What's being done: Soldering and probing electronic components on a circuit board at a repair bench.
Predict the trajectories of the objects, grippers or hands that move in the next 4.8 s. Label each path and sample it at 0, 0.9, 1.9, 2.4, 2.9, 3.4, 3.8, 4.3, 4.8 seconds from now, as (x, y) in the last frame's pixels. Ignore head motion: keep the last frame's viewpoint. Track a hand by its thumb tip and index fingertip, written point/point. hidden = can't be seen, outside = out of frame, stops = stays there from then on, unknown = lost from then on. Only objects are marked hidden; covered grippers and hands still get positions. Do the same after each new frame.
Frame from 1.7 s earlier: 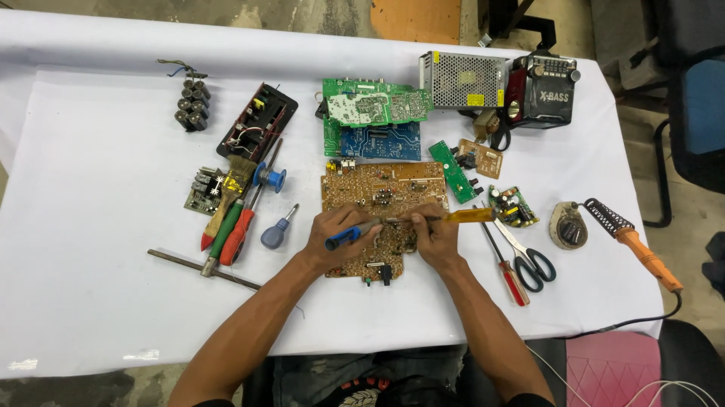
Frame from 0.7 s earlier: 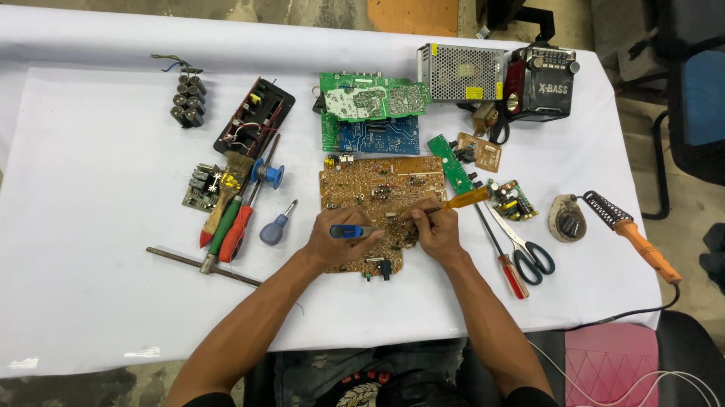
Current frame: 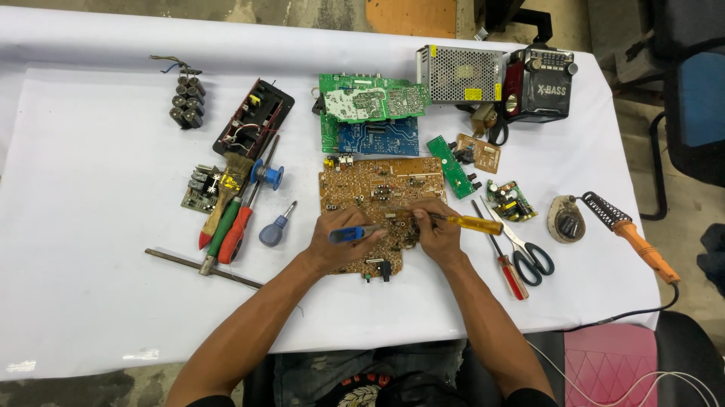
blue and grey desoldering pump: (352, 234) (347, 224) (346, 225) (347, 227) (347, 226) (349, 226) (348, 229) (337, 216) (354, 213)
amber-handled screwdriver: (460, 220) (457, 218) (455, 208) (460, 213) (465, 212) (451, 212) (451, 214) (441, 223) (437, 232)
left hand: (382, 231)/(371, 229) (376, 213)/(367, 209) (375, 212)/(366, 210) (379, 217)/(369, 211) (379, 220)/(368, 218) (383, 227)/(369, 226) (379, 223)/(365, 224) (366, 210)/(349, 219) (370, 213)/(359, 203)
right hand: (413, 206)/(405, 209) (415, 201)/(406, 205) (419, 201)/(409, 208) (426, 199)/(416, 204) (427, 203)/(416, 211) (413, 211)/(406, 219) (410, 211)/(404, 219) (397, 218)/(392, 222) (392, 221)/(388, 222)

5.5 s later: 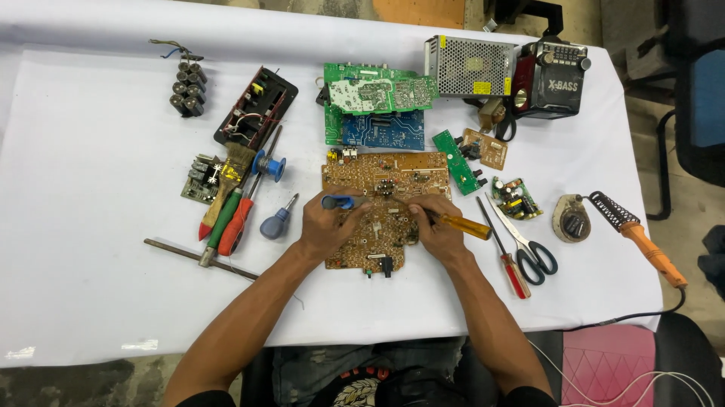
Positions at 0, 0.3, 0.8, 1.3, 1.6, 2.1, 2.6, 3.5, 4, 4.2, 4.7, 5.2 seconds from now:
blue and grey desoldering pump: (343, 202) (346, 203) (362, 226) (365, 229) (365, 229) (364, 224) (355, 215) (356, 217) (359, 223) (356, 214) (360, 212) (359, 229)
amber-handled screwdriver: (451, 219) (448, 218) (468, 201) (479, 194) (478, 197) (488, 195) (477, 203) (470, 210) (472, 211) (467, 214) (455, 205) (455, 206)
left hand: (368, 202)/(361, 196) (370, 208)/(361, 210) (387, 225)/(385, 214) (391, 230)/(388, 218) (388, 228)/(387, 215) (384, 218)/(383, 207) (374, 208)/(372, 196) (376, 207)/(372, 196) (382, 212)/(379, 202) (379, 214)/(378, 206) (382, 225)/(373, 223) (383, 228)/(379, 223)
right hand: (410, 204)/(405, 205) (406, 213)/(400, 220) (428, 204)/(421, 215) (439, 195)/(427, 206) (441, 193)/(430, 201) (450, 187)/(437, 196) (438, 190)/(426, 197) (432, 189)/(425, 190) (430, 193)/(423, 195) (422, 206)/(415, 212) (412, 212)/(408, 224) (412, 207)/(408, 218)

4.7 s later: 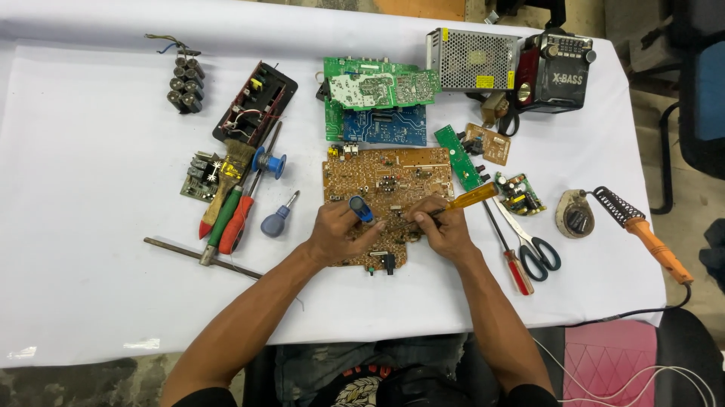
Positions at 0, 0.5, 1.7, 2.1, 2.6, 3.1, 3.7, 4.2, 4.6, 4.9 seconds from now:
blue and grey desoldering pump: (361, 210) (361, 228) (344, 235) (346, 233) (341, 227) (334, 222) (336, 199) stops
amber-handled screwdriver: (458, 202) (457, 204) (443, 219) (442, 223) (438, 220) (433, 202) (418, 205) (422, 196) (427, 198) (424, 202)
left hand: (383, 224)/(374, 221) (384, 226)/(381, 221) (370, 226)/(368, 217) (369, 223)/(364, 220) (369, 219)/(363, 214) (360, 210)/(355, 202) (360, 189)/(355, 177) stops
right hand: (414, 210)/(410, 222) (414, 205)/(410, 216) (399, 217)/(395, 220) (398, 212)/(395, 216) (400, 208)/(396, 212) (390, 186)/(386, 186) (380, 190)/(379, 188) (387, 186)/(381, 183) stops

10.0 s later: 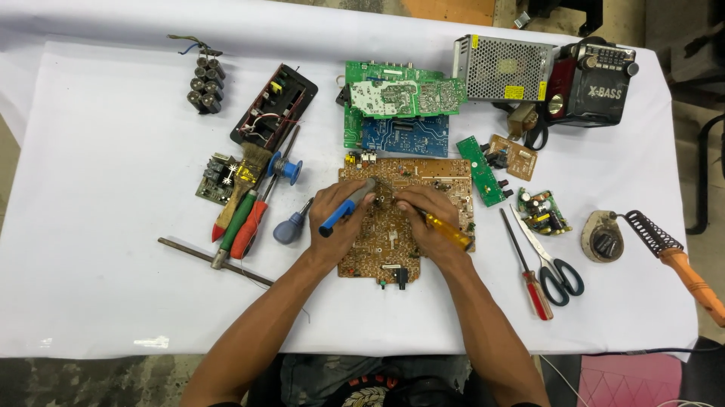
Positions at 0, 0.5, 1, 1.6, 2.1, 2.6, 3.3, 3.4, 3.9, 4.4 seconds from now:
amber-handled screwdriver: (437, 224) (438, 221) (450, 213) (453, 211) (436, 223) (440, 220) (450, 218) (448, 217) (455, 211) (453, 208)
right hand: (399, 200)/(394, 195) (407, 195)/(401, 190) (408, 198)/(401, 199) (411, 196)/(404, 197) (400, 198)/(395, 194) (401, 200)/(395, 196) (413, 195)/(404, 195) stops

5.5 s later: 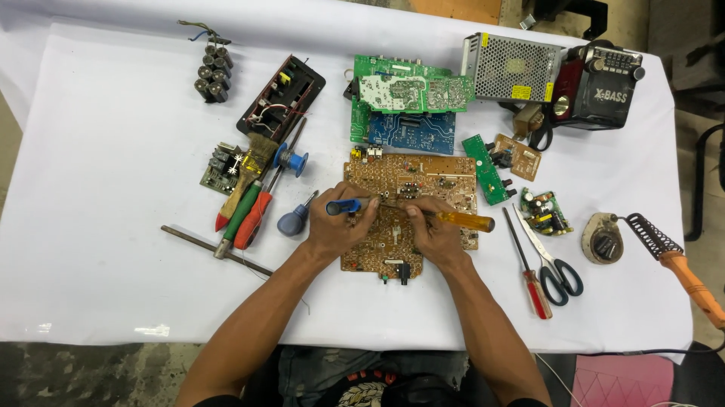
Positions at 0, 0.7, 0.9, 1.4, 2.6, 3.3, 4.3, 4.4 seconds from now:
blue and grey desoldering pump: (349, 206) (352, 207) (353, 208) (357, 211) (359, 215) (360, 218) stops
amber-handled screwdriver: (449, 216) (455, 202) (457, 207) (459, 210) (459, 205) (472, 213) (471, 222) (471, 221)
left hand: (377, 197)/(371, 196) (381, 200)/(376, 201) (383, 201)/(377, 202) (387, 208)/(380, 208) (390, 208)/(384, 207) (395, 214)/(390, 211) stops
right hand: (409, 204)/(400, 208) (416, 201)/(405, 210) (422, 198)/(411, 206) (423, 199)/(413, 206) (427, 198)/(414, 207) (430, 205)/(421, 213) (431, 211)/(423, 215) (432, 211)/(423, 216)

